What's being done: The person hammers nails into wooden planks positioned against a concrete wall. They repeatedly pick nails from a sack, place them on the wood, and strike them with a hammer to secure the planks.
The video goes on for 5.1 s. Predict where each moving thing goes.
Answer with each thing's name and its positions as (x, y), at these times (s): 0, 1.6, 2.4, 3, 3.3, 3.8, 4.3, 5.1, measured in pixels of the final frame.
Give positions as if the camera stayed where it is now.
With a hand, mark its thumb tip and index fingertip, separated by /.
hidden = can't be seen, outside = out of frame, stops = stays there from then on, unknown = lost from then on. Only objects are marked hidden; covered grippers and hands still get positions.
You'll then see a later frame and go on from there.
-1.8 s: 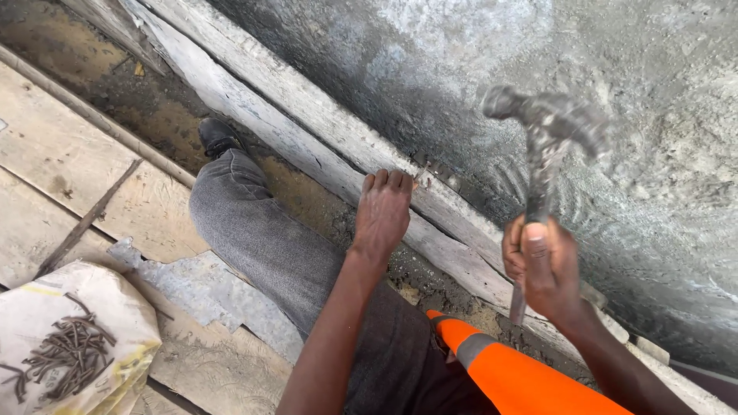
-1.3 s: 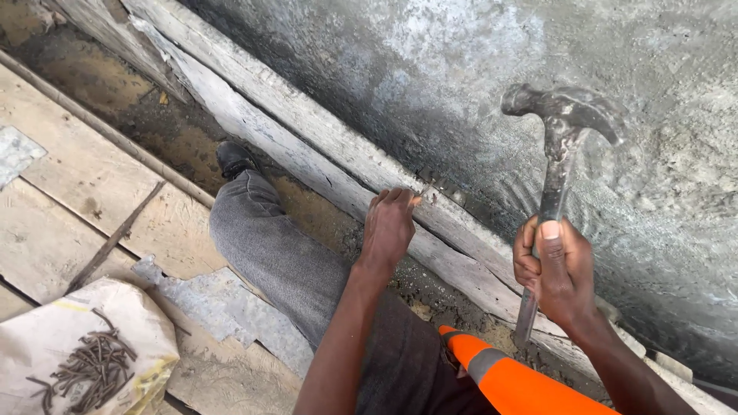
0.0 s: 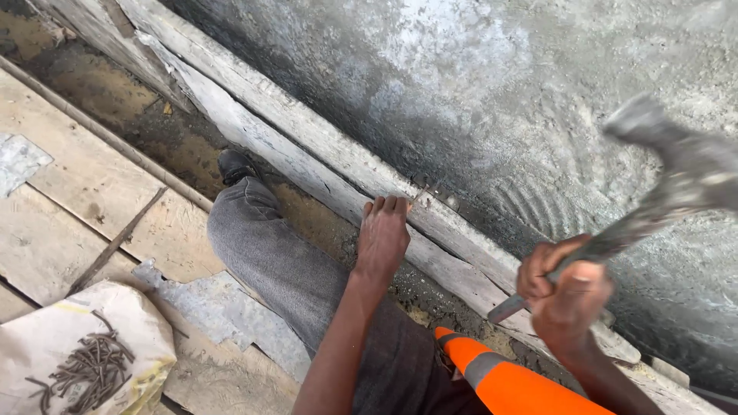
metal claw hammer: (634, 221) (437, 242) (218, 207) (213, 203) (223, 202) (221, 225) (246, 246) (234, 227)
rusty bent nail: (415, 199) hidden (187, 235) (193, 238) (192, 227) (198, 226) (190, 231) (189, 228)
left hand: (400, 220)/(406, 208) (137, 174)/(190, 186) (200, 231)/(218, 234) (180, 240)/(179, 232) (183, 237)/(180, 238) (185, 238)/(185, 238) (187, 235)/(191, 239) (182, 236)/(190, 244)
right hand: (556, 262)/(534, 271) (455, 241)/(444, 196) (203, 191)/(219, 216) (198, 181)/(210, 210) (203, 176)/(215, 202) (210, 213)/(228, 233) (232, 237)/(249, 257) (230, 222)/(244, 249)

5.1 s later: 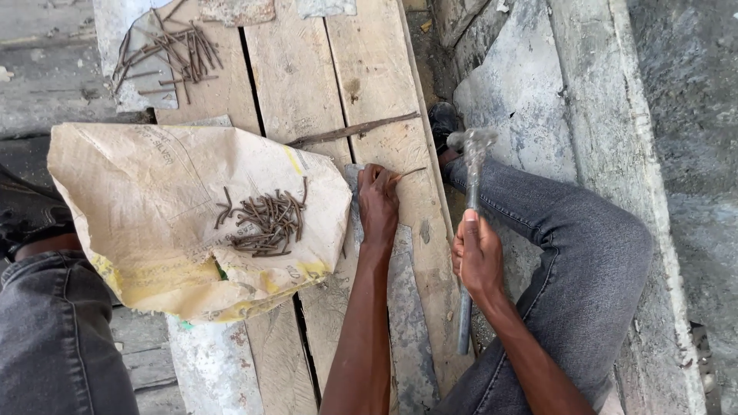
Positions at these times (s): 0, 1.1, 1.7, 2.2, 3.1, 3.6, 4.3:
metal claw hammer: (472, 219) (459, 213) (461, 209) (463, 242) (461, 286) stops
rusty bent nail: (409, 172) (411, 172) (410, 171) (411, 171) (389, 183) (401, 160) (407, 168)
left hand: (400, 175)/(396, 184) (403, 176)/(399, 181) (403, 177)/(400, 180) (405, 180)/(400, 181) (401, 182)/(379, 172) (408, 170)/(408, 176) (391, 163)/(387, 169)
right hand: (474, 212)/(461, 243) (459, 213)/(452, 239) (462, 215)/(451, 243) (462, 228)/(455, 256) (464, 255)/(450, 280) stops

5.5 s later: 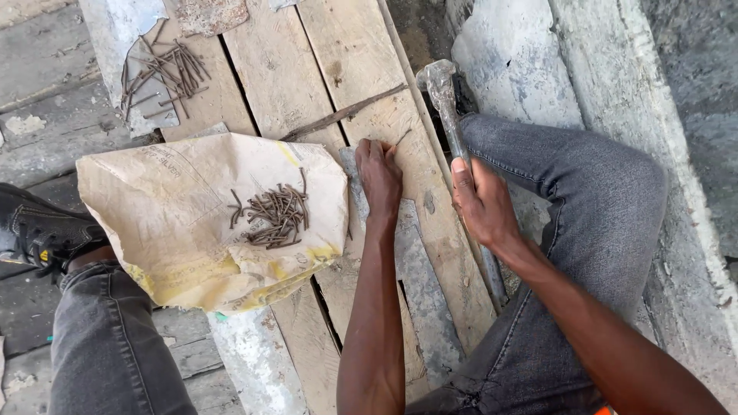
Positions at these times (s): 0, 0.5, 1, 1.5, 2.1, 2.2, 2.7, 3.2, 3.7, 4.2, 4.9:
metal claw hammer: (462, 167) (457, 173) (468, 178) (459, 180) (467, 165) (482, 138) (452, 180) (440, 212) (456, 220) (448, 219) (446, 216)
rusty bent nail: (400, 138) (400, 139) (399, 145) (399, 142) (401, 141) (401, 141) (399, 142) (400, 145) (399, 139) (393, 124) (395, 147)
left hand: (395, 147)/(390, 155) (395, 144)/(391, 155) (395, 150)/(391, 162) (394, 149)/(389, 156) (396, 147)/(390, 154) (395, 148)/(389, 155) (396, 148)/(389, 156) (399, 154)/(392, 157) (389, 147)/(385, 153) (381, 116)/(375, 131) (382, 146)/(382, 166)
right hand: (458, 167)/(459, 198) (459, 164)/(454, 194) (464, 167)/(460, 200) (460, 170)/(456, 201) (468, 165)/(464, 194) (484, 159)/(467, 186) (453, 182)/(445, 208) (438, 198)/(432, 221) (455, 196)/(446, 220) (448, 194)/(440, 217) (446, 190)/(438, 213)

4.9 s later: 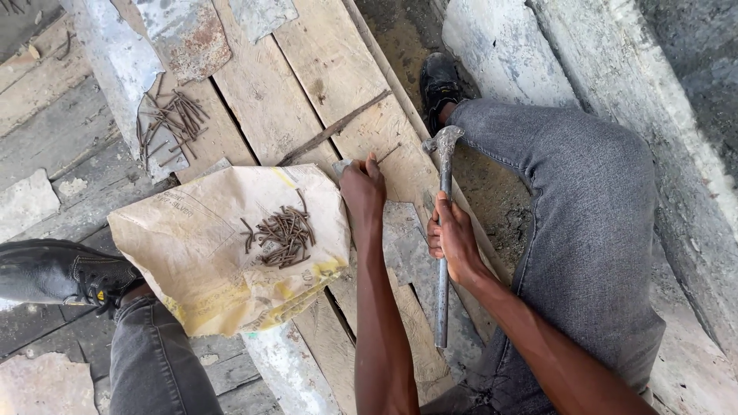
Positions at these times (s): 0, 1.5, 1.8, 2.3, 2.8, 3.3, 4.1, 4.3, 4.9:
rusty bent nail: (387, 154) (286, 122) (140, 119) hidden hidden hidden hidden hidden hidden
rusty bent nail: hidden hidden hidden hidden hidden hidden (230, 212) (314, 224) (393, 158)
left hand: (374, 156)/(378, 175) (292, 133)/(303, 135) (148, 132)/(204, 137) (260, 240)/(257, 236) (270, 260)/(265, 264) (234, 229)/(235, 226) (225, 203)/(213, 192) (306, 216)/(298, 201) (378, 161)/(375, 163)

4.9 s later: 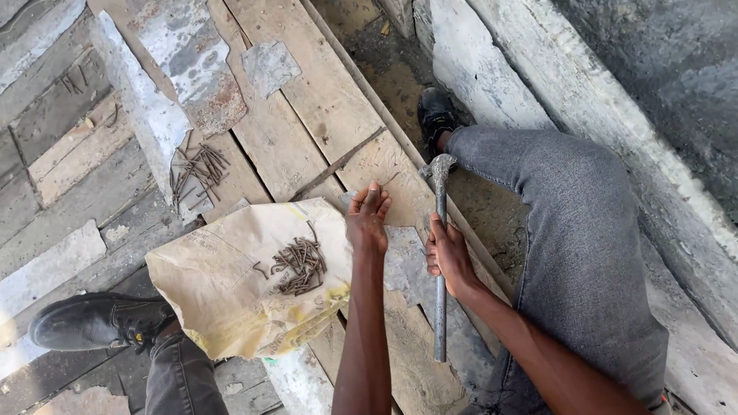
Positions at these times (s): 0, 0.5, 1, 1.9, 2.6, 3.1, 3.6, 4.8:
metal claw hammer: (441, 239) (442, 237) (440, 235) (440, 234) (436, 244) (430, 244) (430, 245) (428, 228)
rusty bent nail: (389, 181) (406, 195) (409, 199) (395, 189) (397, 189) (390, 195) (392, 193) (384, 193)
left hand: (375, 185)/(373, 187) (391, 193)/(387, 193) (398, 204)/(396, 204) (388, 198)/(385, 200) (392, 200)/(388, 202) (391, 201)/(387, 203) (388, 198)/(386, 202) (381, 198)/(382, 209)
right hand: (433, 213)/(431, 237) (435, 213)/(434, 235) (434, 211)/(431, 234) (436, 215)/(432, 236) (429, 225)/(429, 249) (421, 225)/(423, 249) (421, 227)/(425, 251) (424, 217)/(429, 243)

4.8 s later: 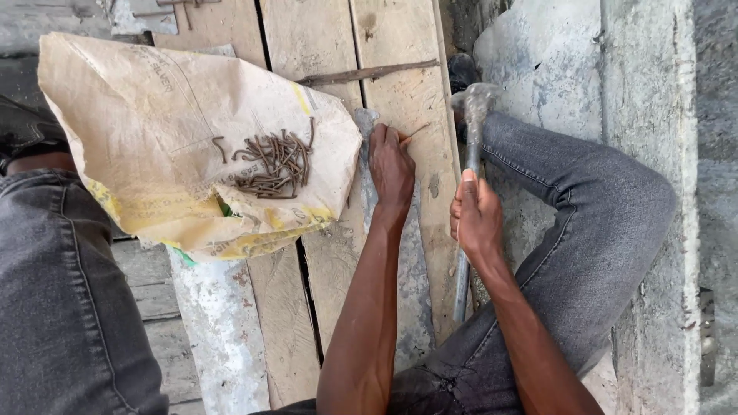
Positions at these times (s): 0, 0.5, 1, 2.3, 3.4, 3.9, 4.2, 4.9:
metal claw hammer: (469, 187) (467, 186) (464, 182) (446, 184) (438, 198) (494, 147) (458, 184) (502, 152)
left hand: (410, 135)/(401, 147) (411, 136)/(404, 146) (406, 135)/(400, 146) (394, 144)/(400, 146) (407, 139)/(394, 144) (387, 140)/(391, 147) (397, 140)/(393, 141) (403, 138)/(391, 135)
right hand: (473, 174)/(459, 202) (467, 176)/(456, 207) (464, 174)/(454, 203) (441, 183)/(435, 201) (436, 189)/(431, 216) (477, 172)/(462, 189) (454, 185)/(446, 205) (492, 177)/(464, 196)

